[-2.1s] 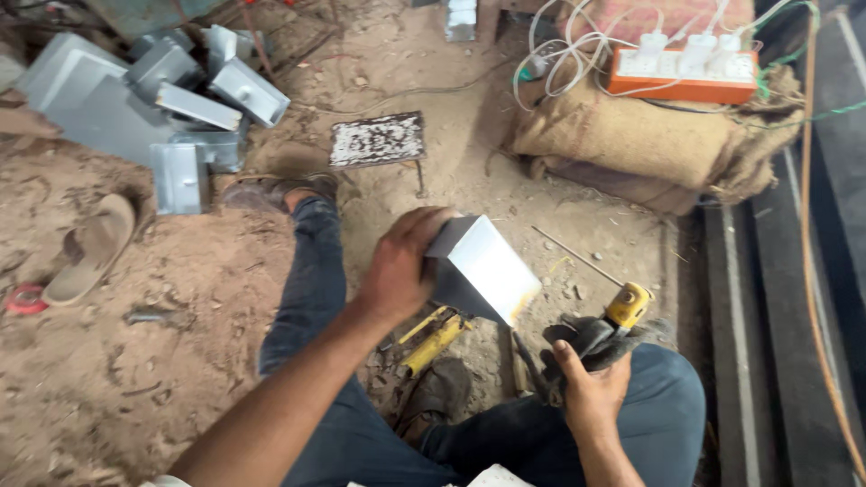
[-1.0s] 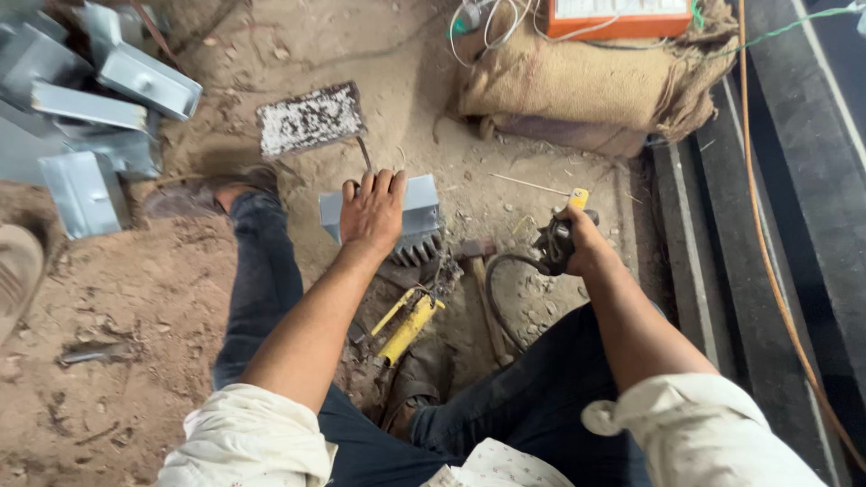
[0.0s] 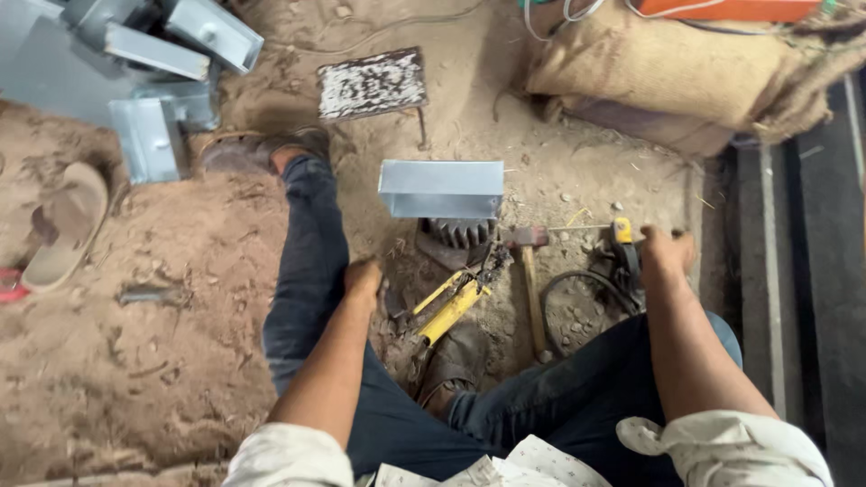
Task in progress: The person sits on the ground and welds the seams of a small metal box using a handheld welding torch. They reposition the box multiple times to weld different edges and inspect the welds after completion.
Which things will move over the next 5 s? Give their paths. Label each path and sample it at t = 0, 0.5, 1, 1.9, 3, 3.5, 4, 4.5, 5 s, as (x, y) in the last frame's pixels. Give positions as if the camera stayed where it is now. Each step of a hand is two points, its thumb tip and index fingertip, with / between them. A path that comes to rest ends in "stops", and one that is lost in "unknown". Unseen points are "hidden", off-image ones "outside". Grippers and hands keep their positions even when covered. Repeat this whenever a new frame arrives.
dark steel chisel: (392, 303) (395, 303) (382, 229) (490, 263) (478, 236) (485, 230) (484, 229) (491, 244) (517, 227)
left hand: (369, 258)/(365, 266) (386, 274)/(371, 275) (384, 240)/(377, 229) (477, 141)/(455, 158) (473, 150)/(457, 179) (474, 151)/(458, 176) (472, 152)/(457, 180) (471, 156)/(456, 182) (471, 162)/(452, 187)
right hand: (642, 231)/(668, 234) (564, 249)/(572, 238) (514, 261)/(512, 266) (490, 294)/(482, 290) (491, 254)/(489, 245) (485, 252)/(497, 228) (485, 250)/(492, 229) (495, 275)/(503, 259) (528, 260)/(521, 253)

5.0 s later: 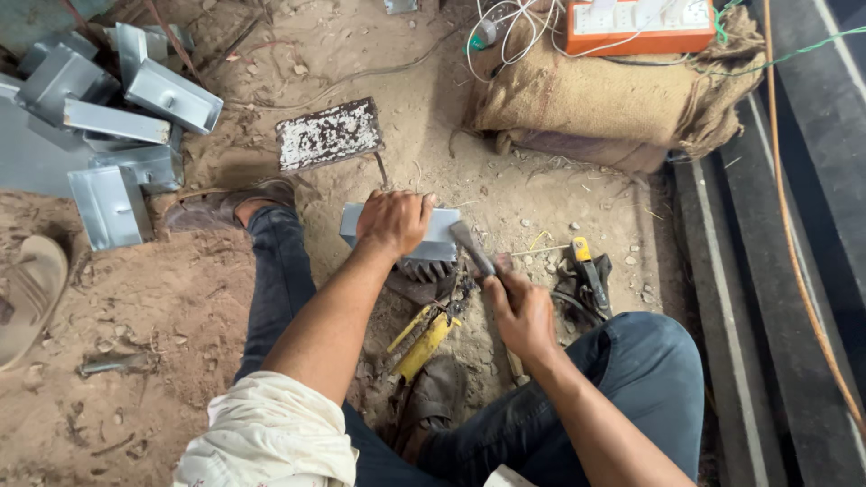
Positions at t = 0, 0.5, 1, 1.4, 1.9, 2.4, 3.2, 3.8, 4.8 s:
yellow welding electrode holder with glove wrap: (587, 271) (587, 271) (587, 271) (583, 266) (581, 267) (622, 232) (609, 279) (596, 287) (594, 287)
dark steel chisel: (476, 254) (502, 271) (461, 343) stops
left hand: (430, 198)/(415, 223) (428, 197)/(411, 222) (426, 198)/(411, 225) (420, 198)/(406, 222) (424, 198)/(411, 221) (420, 194)/(407, 216) (395, 232)/(402, 198) stops
right hand: (493, 284)/(487, 279) (510, 292)/(515, 293) (484, 329)/(506, 303) (563, 289)/(606, 266) (578, 285)/(601, 284) (622, 240)/(609, 244) (559, 304)/(564, 280) (531, 342)/(556, 301) (530, 340)/(554, 304)

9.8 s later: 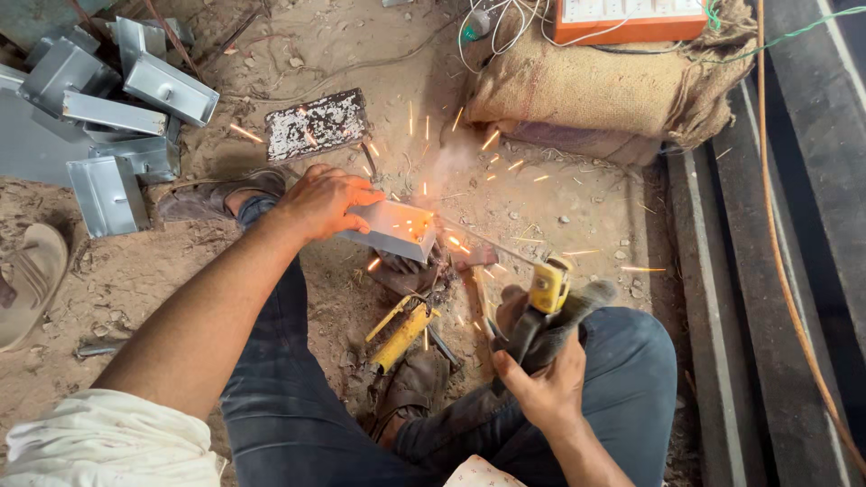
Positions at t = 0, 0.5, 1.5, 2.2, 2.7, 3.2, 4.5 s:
yellow welding electrode holder with glove wrap: (539, 313) (530, 309) (549, 307) (534, 310) (554, 303) (535, 291) (537, 293)
right hand: (498, 350)/(532, 307) (498, 352)/(524, 317) (508, 346)/(535, 305) (501, 357)/(521, 317) (509, 341)/(545, 301) (494, 330)/(525, 296) (499, 336)/(527, 297)

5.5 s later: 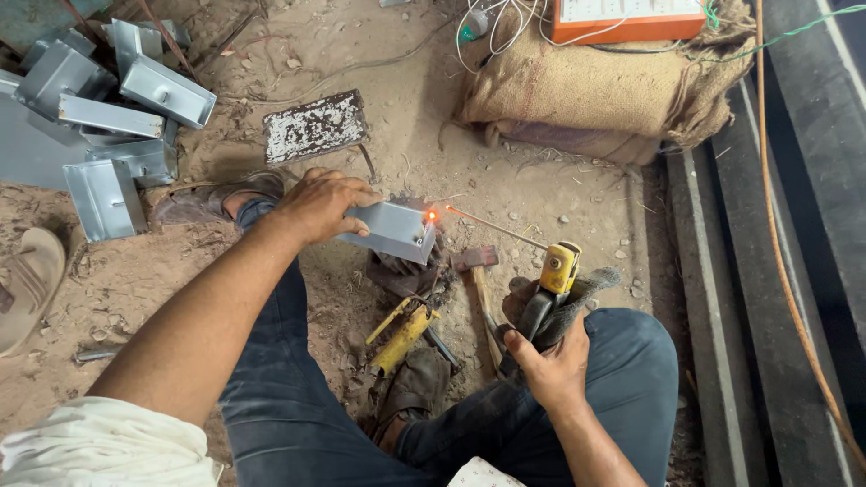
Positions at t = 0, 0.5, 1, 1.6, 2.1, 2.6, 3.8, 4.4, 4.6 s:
small grey sheet-metal box: (386, 229) (394, 228) (389, 206) (388, 208) (387, 212) stops
yellow welding electrode holder with glove wrap: (548, 295) (562, 297) (548, 260) (540, 267) (532, 273) (521, 276) stops
left hand: (365, 238)/(381, 199) (376, 237)/(382, 198) (383, 215)/(370, 188) (380, 214)/(396, 199) (382, 232)/(388, 193) (381, 228)/(389, 193) (388, 231)/(382, 198) (388, 225)/(381, 199) (387, 212)/(385, 193)
right hand: (511, 332)/(538, 294) (520, 328)/(547, 294) (505, 284)/(515, 267) (504, 301)/(531, 274) (496, 309)/(527, 278) (481, 311)/(513, 280) (482, 313)/(515, 279) (487, 317)/(517, 275) (493, 323)/(516, 287)

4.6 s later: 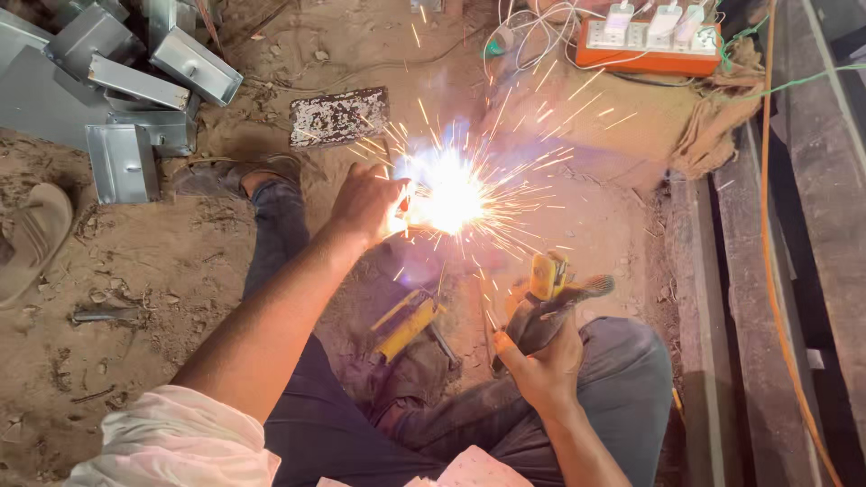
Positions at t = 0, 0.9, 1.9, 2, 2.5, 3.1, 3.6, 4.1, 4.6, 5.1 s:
yellow welding electrode holder with glove wrap: (539, 300) (543, 299) (560, 303) (557, 301) (552, 303) (548, 305) (543, 305) (536, 304) (548, 312) (548, 311)
left hand: (407, 214)/(407, 194) (406, 235)/(402, 205) (405, 234)/(401, 206) (406, 232)/(402, 206) (405, 233)/(402, 206) (399, 281)/(391, 246) (380, 308)/(371, 268) (381, 309)/(374, 270) (392, 275)/(385, 223) (388, 278)/(384, 226)
right hand: (506, 341)/(532, 307) (501, 331)/(531, 297) (514, 329)/(548, 298) (511, 330)/(546, 298) (509, 335)/(543, 300) (505, 338)/(539, 302) (504, 336)/(535, 301) (504, 341)/(536, 307) (505, 346)/(542, 306) (509, 345)/(544, 306)

